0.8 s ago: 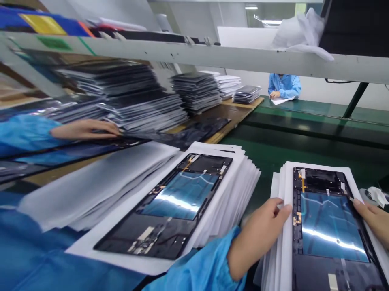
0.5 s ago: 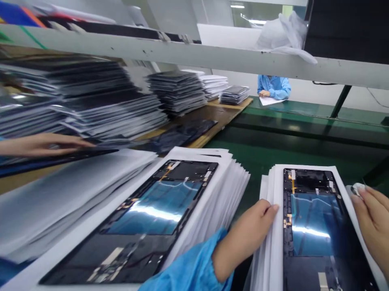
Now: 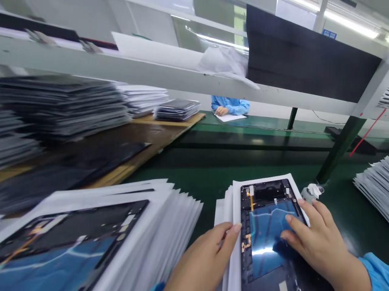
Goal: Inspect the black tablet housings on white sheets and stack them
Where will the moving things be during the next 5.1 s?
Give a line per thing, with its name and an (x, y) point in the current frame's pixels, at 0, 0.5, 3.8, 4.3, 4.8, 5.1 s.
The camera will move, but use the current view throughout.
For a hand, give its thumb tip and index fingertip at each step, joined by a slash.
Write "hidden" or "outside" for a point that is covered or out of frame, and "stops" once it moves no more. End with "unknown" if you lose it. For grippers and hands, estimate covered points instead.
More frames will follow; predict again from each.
black tablet housing on white sheet: (274, 238) (275, 245) hidden outside outside outside
black tablet housing on white sheet: hidden hidden (254, 241) (254, 241) (254, 241) (290, 246)
left hand: (238, 225)/(237, 238) (243, 233)/(226, 264) unknown
right hand: (286, 233)/(286, 221) (300, 200)/(299, 212) unknown

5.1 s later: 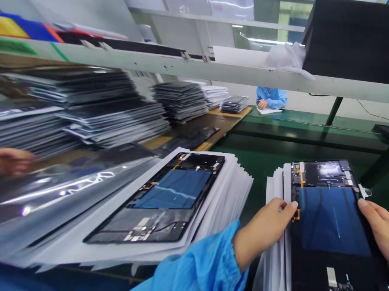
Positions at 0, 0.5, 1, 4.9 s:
black tablet housing on white sheet: (333, 226) (321, 219) (339, 204) (195, 182)
left hand: (295, 204)/(289, 211) (290, 191)/(301, 197) (286, 187)/(288, 203) unknown
right hand: (357, 200)/(353, 203) (345, 196)/(340, 198) (362, 191)/(351, 193) unknown

